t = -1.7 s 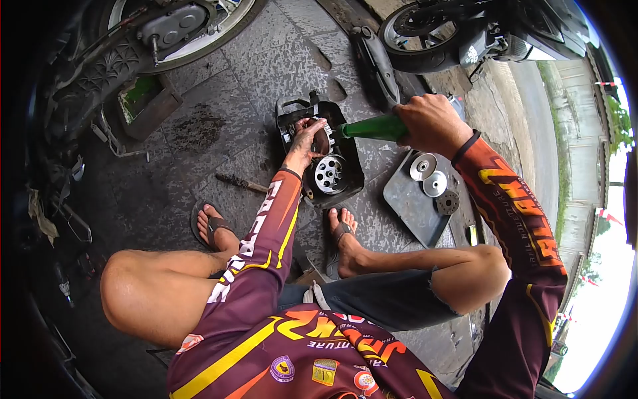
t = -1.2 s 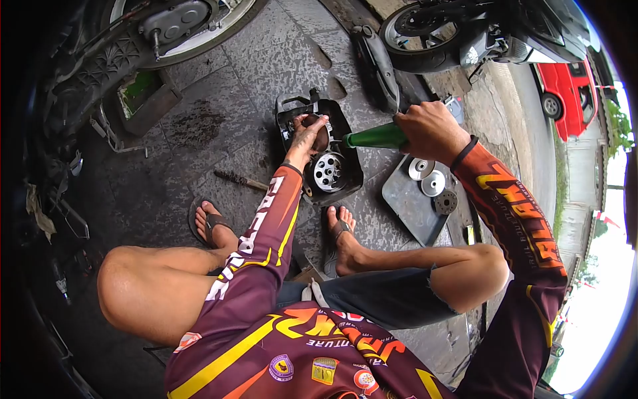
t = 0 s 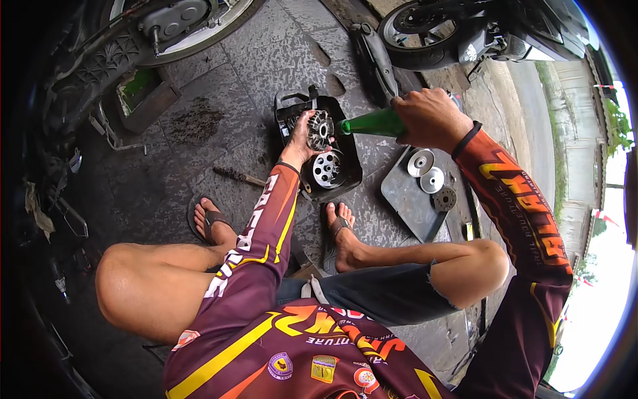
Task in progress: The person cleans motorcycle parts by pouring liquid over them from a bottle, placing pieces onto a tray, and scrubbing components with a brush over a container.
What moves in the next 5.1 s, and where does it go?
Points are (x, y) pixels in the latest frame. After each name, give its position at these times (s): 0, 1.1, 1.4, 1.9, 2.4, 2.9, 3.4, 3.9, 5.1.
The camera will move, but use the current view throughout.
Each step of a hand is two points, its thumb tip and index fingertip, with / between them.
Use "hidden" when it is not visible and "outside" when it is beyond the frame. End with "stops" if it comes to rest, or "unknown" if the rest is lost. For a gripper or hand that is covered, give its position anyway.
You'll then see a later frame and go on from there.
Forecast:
green plastic bottle: (387, 123) (383, 126) (384, 119) (386, 122) (387, 127) (382, 121) (380, 121) (398, 78) (393, 121)
finned metal pulley disc: (320, 131) (322, 129) (324, 129) (323, 129) (324, 129) (324, 131) (333, 132) (341, 121) (318, 127)
left hand: (311, 110)/(324, 114) (306, 105)/(334, 105) (307, 110)/(335, 110) (308, 108)/(328, 114) (311, 107)/(336, 107) (310, 110)/(337, 109) (321, 109)/(344, 110) (320, 102)/(342, 96) (301, 106)/(325, 109)
right hand: (406, 135)/(408, 113) (402, 134)/(406, 121) (401, 128)/(406, 114) (407, 127)/(410, 116) (406, 139)/(408, 118) (398, 130)/(403, 115) (395, 134)/(391, 100) (417, 59)/(421, 41) (440, 113)/(391, 100)

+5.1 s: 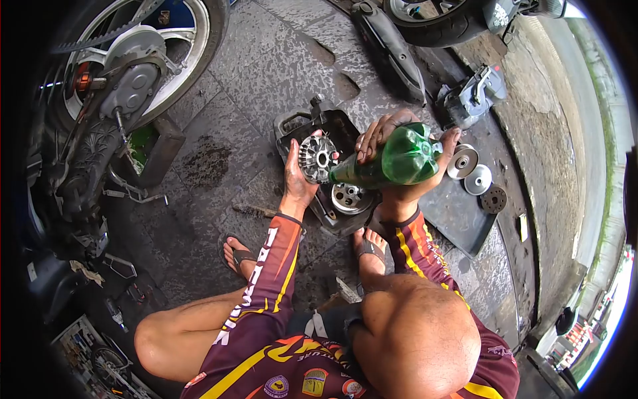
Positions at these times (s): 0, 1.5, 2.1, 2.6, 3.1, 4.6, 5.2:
green plastic bottle: (391, 162) (419, 173) (419, 166) (405, 174) (406, 174) (417, 166) (428, 154)
finned metal pulley disc: (318, 159) (325, 169) (333, 173) (332, 169) (331, 169) (332, 164) (331, 170)
left hand: (292, 139)/(324, 132) (302, 147)/(335, 143) (311, 149)/(342, 147) (305, 150)/(339, 144) (303, 148)/(339, 142) (325, 154)/(324, 147) (311, 153)/(338, 147)
right hand: (464, 135)/(385, 130) (486, 163)/(425, 148) (482, 162)/(428, 144) (474, 169)/(416, 152) (465, 175)/(406, 158) (477, 157)/(433, 132) (481, 154)/(442, 127)

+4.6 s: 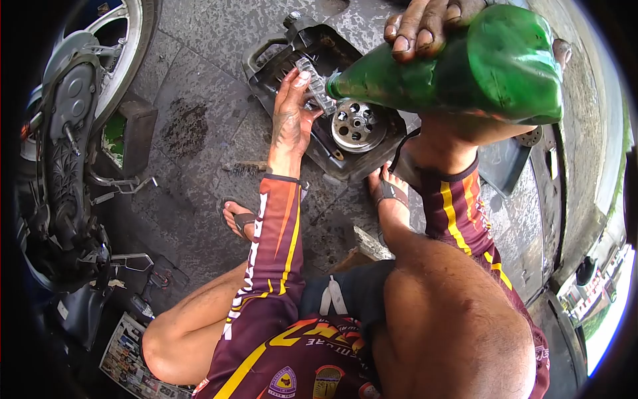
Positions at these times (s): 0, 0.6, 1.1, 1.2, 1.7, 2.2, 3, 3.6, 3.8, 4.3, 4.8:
green plastic bottle: (444, 75) (460, 57) (433, 76) (432, 79) (427, 92) (426, 76) (430, 64) (412, 59) (420, 48) (430, 33) (437, 30)
left hand: (302, 75)/(303, 66) (279, 78)/(319, 62) (270, 76)/(305, 57) (272, 77)/(307, 59) (267, 78)/(306, 55) (275, 74)/(314, 61) (275, 78)/(309, 49) (280, 75)/(307, 48) (279, 76)/(305, 52) (288, 72)/(300, 64) (299, 73)/(308, 69)
right hand: (540, 69)/(467, 15) (542, 66)/(481, 12) (531, 69)/(459, 16) (528, 71)/(453, 18) (522, 71)/(448, 21) (520, 71)/(447, 18) (521, 76)/(474, 23) (453, 38)/(454, 40) (453, 29)/(454, 26) (453, 16)/outside (460, 17)/outside

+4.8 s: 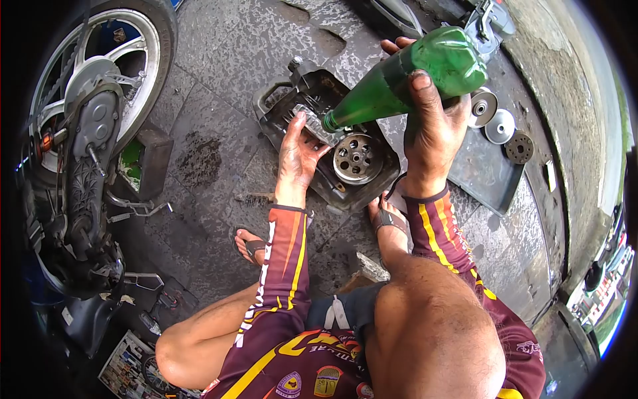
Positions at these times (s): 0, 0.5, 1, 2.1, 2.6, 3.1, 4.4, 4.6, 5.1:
green plastic bottle: (404, 80) (411, 75) (390, 73) (406, 79) (398, 72) (389, 72) (391, 68) (372, 73) (355, 77)
left hand: (300, 115)/(308, 110) (336, 133)/(301, 99) (341, 140)/(289, 96) (273, 120)/(312, 105) (276, 119)/(322, 105) (276, 119)/(322, 106) (340, 142)/(294, 89) (338, 138)/(287, 89) (338, 142)/(291, 96)
right hand: (419, 69)/(419, 43) (428, 65)/(433, 37) (378, 74)/(395, 37) (406, 84)/(430, 34) (396, 76)/(407, 24) (375, 81)/(391, 26) (369, 83)/(390, 31) (343, 99)/(368, 35) (314, 118)/(352, 41)

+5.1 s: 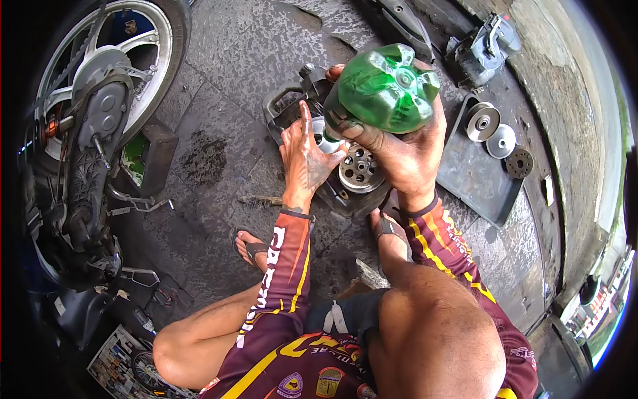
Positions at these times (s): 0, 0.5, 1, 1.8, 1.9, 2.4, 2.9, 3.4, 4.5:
green plastic bottle: (377, 95) (393, 94) (393, 90) (397, 103) (397, 103) (410, 109) (369, 151) (343, 258) (398, 90)
finned metal pulley disc: (325, 135) (321, 136) (321, 137) (313, 135) (312, 135) (323, 132) (318, 136) (310, 133) (313, 138)
left hand: (344, 150)/(303, 102) (291, 119)/(320, 114) (281, 119)/(332, 115) (276, 125)/(309, 112) (275, 125)/(309, 111) (329, 136)/(295, 98) (344, 151)/(294, 94) (332, 135)/(265, 103) (271, 131)/(317, 113)
right hand: (336, 131)/(376, 59) (367, 118)/(383, 62) (355, 112)/(398, 53) (359, 141)/(393, 65) (355, 142)/(392, 63) (406, 136)/(415, 56) (401, 108)/(423, 18) (377, 148)/(417, 42) (435, 65)/(424, 67)

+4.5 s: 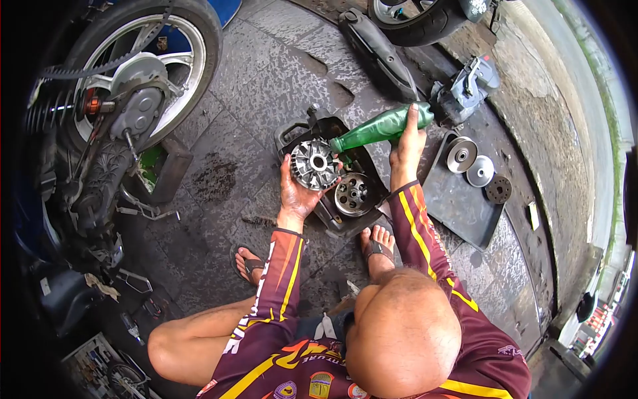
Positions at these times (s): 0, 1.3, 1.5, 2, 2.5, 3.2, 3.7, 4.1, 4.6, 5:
green plastic bottle: (384, 127) (403, 126) (407, 118) stops
finned metal pulley disc: (316, 164) (321, 162) (333, 158) (340, 158) (416, 172) (500, 211) (497, 203) (494, 199) stops
left hand: (284, 155)/(320, 145) (296, 152)/(326, 136) (347, 160)/(315, 125) (352, 176)/(342, 121) (421, 194)/(446, 143) (493, 225)/(523, 212) (488, 215)/(517, 209) (488, 218)/(517, 206) (401, 207)/(408, 178) (345, 188)/(334, 168)
right hand: (414, 107)/(408, 109) (408, 114)/(396, 120) (411, 111)/(400, 117) (426, 110)/(414, 118) (470, 241)/(473, 233) (462, 286)/(469, 292) unknown

